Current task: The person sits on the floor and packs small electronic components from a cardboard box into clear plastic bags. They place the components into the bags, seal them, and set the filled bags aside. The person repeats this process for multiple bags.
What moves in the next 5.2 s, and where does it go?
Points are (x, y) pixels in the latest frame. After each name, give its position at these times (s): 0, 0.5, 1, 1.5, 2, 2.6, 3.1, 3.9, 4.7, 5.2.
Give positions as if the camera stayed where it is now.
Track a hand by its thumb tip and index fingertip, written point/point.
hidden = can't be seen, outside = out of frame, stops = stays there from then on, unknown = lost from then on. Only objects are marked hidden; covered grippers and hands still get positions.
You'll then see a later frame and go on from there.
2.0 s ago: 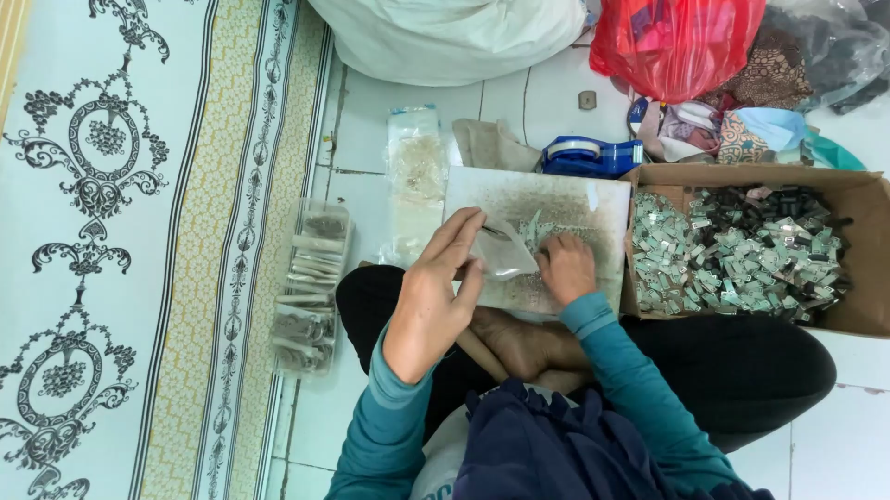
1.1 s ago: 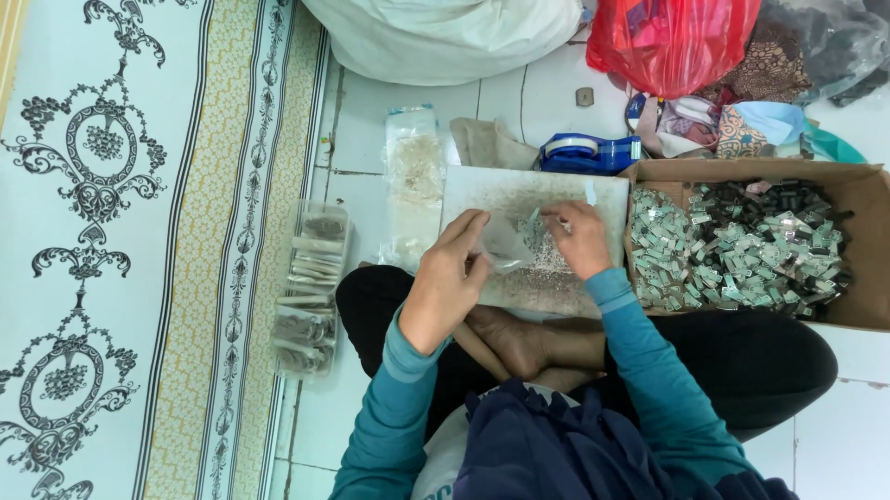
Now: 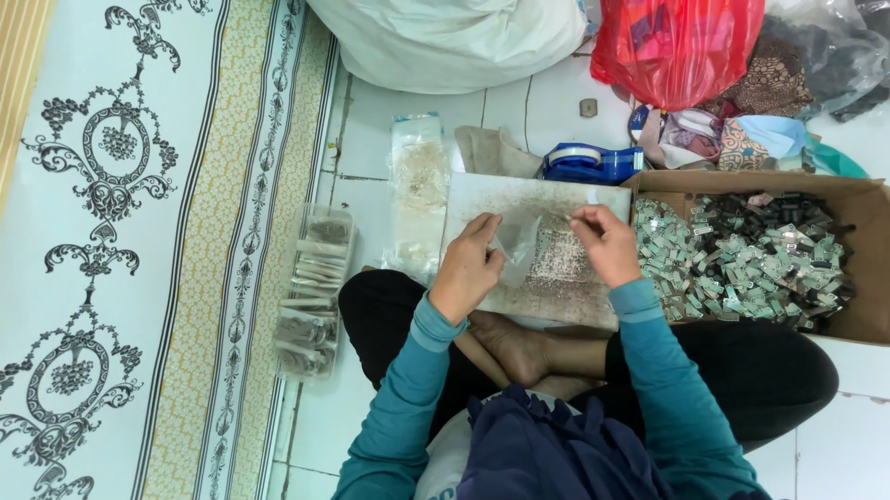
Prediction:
small clear plastic bag: (516, 246) (510, 245) (518, 243) (519, 234) (500, 239) (523, 236) (518, 236) (525, 229) (523, 225) (537, 225)
small green circuit board: hidden hidden (547, 232) (528, 221) hidden hidden hidden hidden hidden hidden
left hand: (498, 247)/(498, 211) (488, 253)/(491, 214) (494, 252)/(497, 214) (501, 241)/(499, 203) (478, 255)/(479, 207) (499, 245)/(502, 206) (496, 245)/(498, 199) (508, 236)/(508, 192) (504, 230)/(505, 188) (532, 242)/(521, 180)
right hand: (571, 224)/(572, 214) (545, 204)/(547, 195) (545, 234)/(550, 225) (533, 214)/(542, 199) (532, 244)/(520, 234) (586, 215)/(584, 195) (561, 206)/(549, 192) (564, 249)/(562, 238) (535, 202)/(528, 180) (521, 233)/(518, 225)

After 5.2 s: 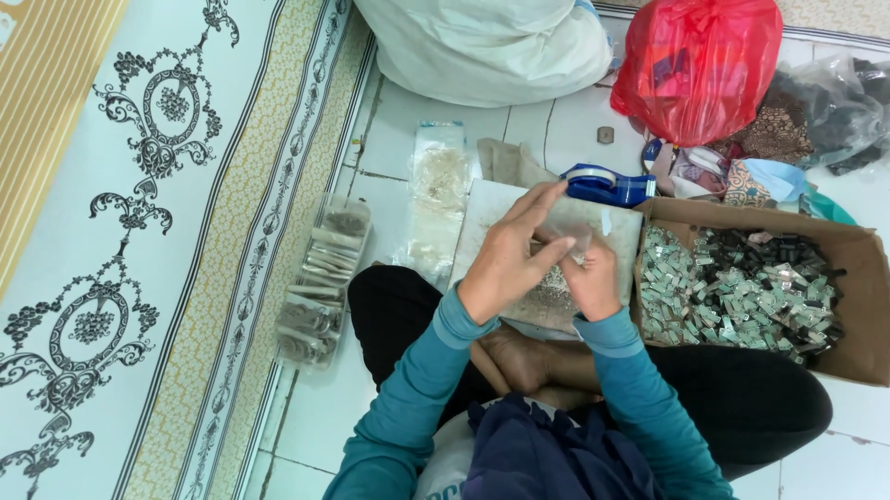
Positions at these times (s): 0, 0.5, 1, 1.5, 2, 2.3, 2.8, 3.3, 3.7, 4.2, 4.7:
small clear plastic bag: (567, 229) (560, 212) (574, 188) (553, 234) (531, 294) (530, 295) (532, 296) (532, 292) (534, 269) (532, 270) (529, 282)
left hand: (567, 240)/(563, 182) (480, 225)/(481, 197) (472, 232)/(473, 208) (471, 237)/(473, 215) (541, 250)/(544, 226) (560, 270)/(556, 234) (560, 286)/(560, 249) (562, 281)/(567, 246) (545, 298)/(556, 266) (499, 314)/(524, 297) (507, 311)/(518, 291)
right hand: (546, 238)/(544, 230) (564, 216)/(575, 215) (561, 200)/(573, 192) (558, 262)/(555, 250) (538, 340)/(534, 334) (534, 347)/(530, 342) (539, 344)/(536, 338) (530, 346)/(528, 342) (547, 341)/(529, 327) (551, 326)/(530, 294) (545, 311)/(539, 304)

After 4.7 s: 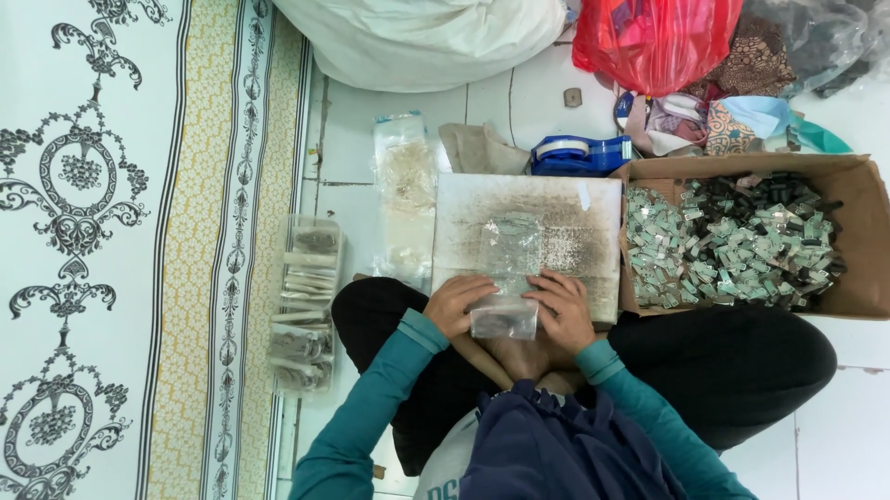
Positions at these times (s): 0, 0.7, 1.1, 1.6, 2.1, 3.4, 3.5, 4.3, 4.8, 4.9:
small clear plastic bag: (508, 275) (511, 262) (509, 256) (510, 249) (510, 242) (511, 240) (511, 239) (511, 236) stops
left hand: (489, 310)/(497, 287) (489, 264)/(473, 241) (507, 298)/(516, 274) (505, 280)/(510, 268) (492, 241)/(487, 240) (501, 257)/(499, 249) (499, 255)/(495, 248) (490, 249)/(495, 244) (487, 243)/(490, 235) (486, 241)/(489, 234)
right hand: (530, 301)/(522, 295) (540, 275)/(539, 269) (540, 272)/(536, 264) (528, 275)/(525, 266) (534, 244)/(537, 235) (522, 252)/(521, 250) (522, 249)/(523, 250) (523, 250)/(525, 243) (526, 234)/(533, 238) (528, 234)/(535, 231)

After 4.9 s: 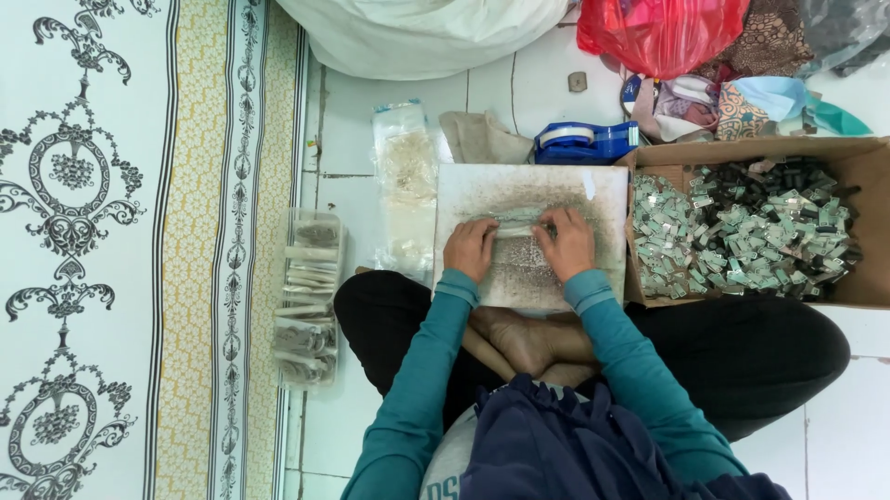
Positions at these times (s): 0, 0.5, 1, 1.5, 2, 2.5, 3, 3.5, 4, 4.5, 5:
left hand: (492, 232)/(496, 225) (504, 238)/(499, 229) (500, 234)/(513, 229) (499, 232)/(519, 225) (497, 233)/(514, 226) (499, 232)/(517, 226) (500, 235)/(516, 229) (500, 233)/(513, 228) (499, 233)/(514, 228) (504, 232)/(521, 224) (503, 234)/(515, 230)
right hand: (536, 225)/(543, 222) (535, 232)/(539, 223) (544, 219)/(546, 220) (544, 214)/(547, 211) (626, 118)/(625, 119) (621, 124)/(621, 128) (646, 129)/(646, 108) (650, 133)/(659, 118) (663, 120)/(671, 102) (571, 186)/(561, 150) (534, 218)/(509, 197)

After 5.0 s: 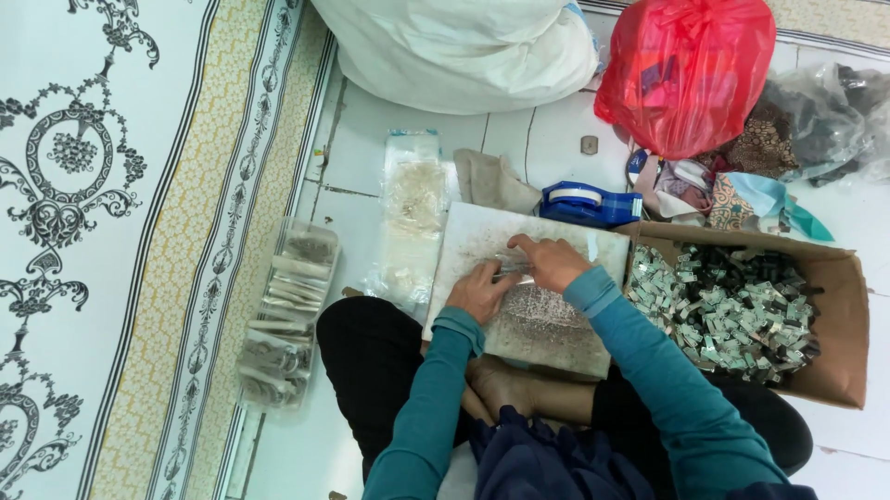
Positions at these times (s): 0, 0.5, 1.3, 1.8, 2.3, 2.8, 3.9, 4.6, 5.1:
small clear plastic bag: (512, 267) (515, 269) (444, 278) (301, 262) (300, 251) stops
beige wiping cloth: (492, 183) (492, 183) (492, 183) (492, 183) (492, 183) (485, 178) (490, 237) (552, 274) (526, 252)
left hand: (503, 280)/(515, 279) (505, 285)/(512, 281) (440, 272)/(443, 269) (275, 283)/(273, 271) (332, 263)/(333, 249) (455, 244)/(463, 233) (513, 240)/(510, 226) (573, 273)/(550, 238) (519, 244)/(520, 218)
right hand: (535, 269)/(513, 245) (531, 277)/(527, 217) (451, 280)/(452, 270) (331, 242)/(333, 236) (386, 205)/(381, 202) (499, 192)/(504, 185) (510, 271)/(499, 253) (539, 264)/(547, 227) (514, 287)/(535, 246)

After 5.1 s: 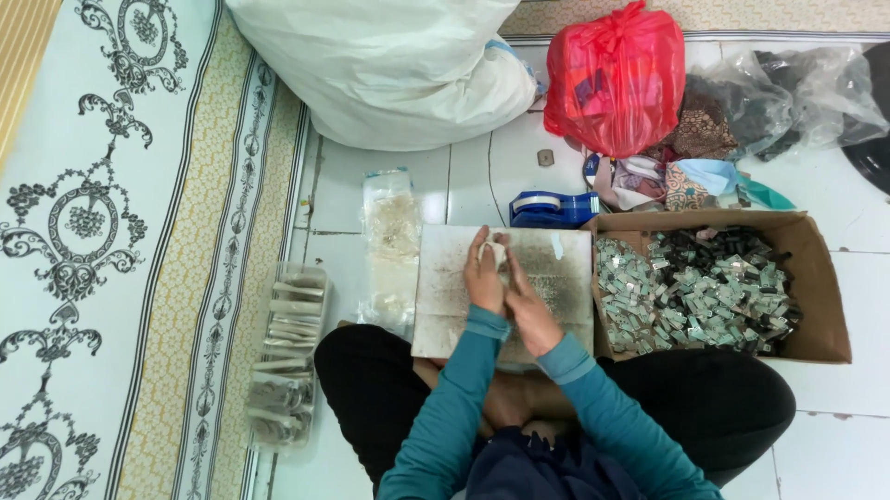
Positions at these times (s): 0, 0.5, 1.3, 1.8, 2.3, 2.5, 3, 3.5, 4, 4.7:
beige wiping cloth: (495, 257) (479, 272) (482, 287) (487, 254) (497, 276) (485, 290) (547, 250) (475, 329) (473, 325) (486, 298)
left hand: (488, 250)/(486, 228) (443, 253)/(439, 236) (475, 267)/(483, 249) (492, 278)/(483, 265) (505, 280)/(492, 254) (520, 290)/(503, 258) (539, 347)/(539, 310) (484, 334)/(478, 319) (525, 335)/(517, 326) (460, 273)/(482, 279)
right hand: (488, 290)/(504, 250) (479, 273)/(466, 269) (519, 240)/(523, 209) (511, 268)/(488, 259) (530, 250)/(503, 256) (523, 265)/(490, 263) (574, 234)/(539, 229) (490, 308)/(471, 305) (485, 325)/(472, 312) (474, 354)/(466, 329)

